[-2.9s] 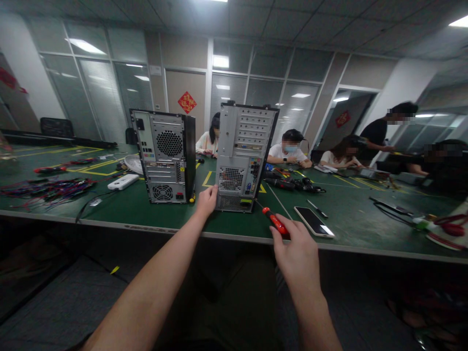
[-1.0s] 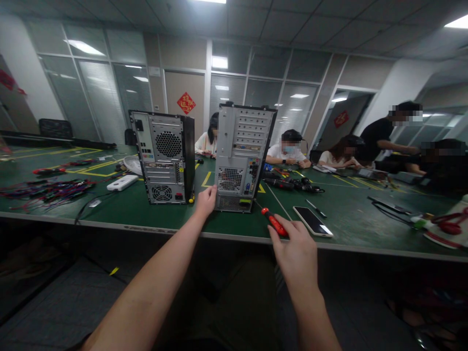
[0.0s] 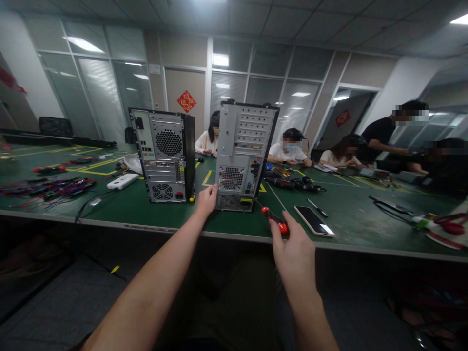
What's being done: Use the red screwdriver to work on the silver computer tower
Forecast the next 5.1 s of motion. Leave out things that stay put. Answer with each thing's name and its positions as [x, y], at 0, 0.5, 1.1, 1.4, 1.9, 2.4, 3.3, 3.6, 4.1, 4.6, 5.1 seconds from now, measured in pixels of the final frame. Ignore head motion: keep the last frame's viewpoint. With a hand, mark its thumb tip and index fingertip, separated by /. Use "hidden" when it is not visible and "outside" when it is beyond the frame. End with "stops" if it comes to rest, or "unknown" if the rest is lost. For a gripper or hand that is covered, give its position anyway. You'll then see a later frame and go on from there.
right hand: [273, 219]/[278, 213] [267, 224]/[267, 220] [270, 225]/[271, 221] [271, 224]/[272, 222] [271, 222]/[273, 223] [269, 226]/[271, 223] [269, 224]/[271, 224] [274, 232]/[269, 220] [270, 225]/[274, 226] [270, 226]/[273, 225] [276, 232]/[271, 221]

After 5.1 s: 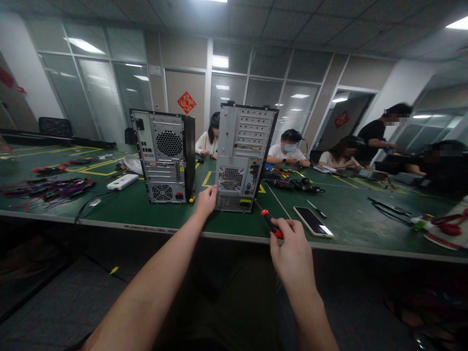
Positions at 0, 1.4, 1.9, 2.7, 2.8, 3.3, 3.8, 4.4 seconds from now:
right hand: [275, 232]/[271, 222] [270, 225]/[273, 228] [271, 229]/[272, 224] [270, 224]/[272, 226] [271, 223]/[272, 226] [270, 225]/[272, 223] [275, 231]/[270, 222] [273, 229]/[273, 222]

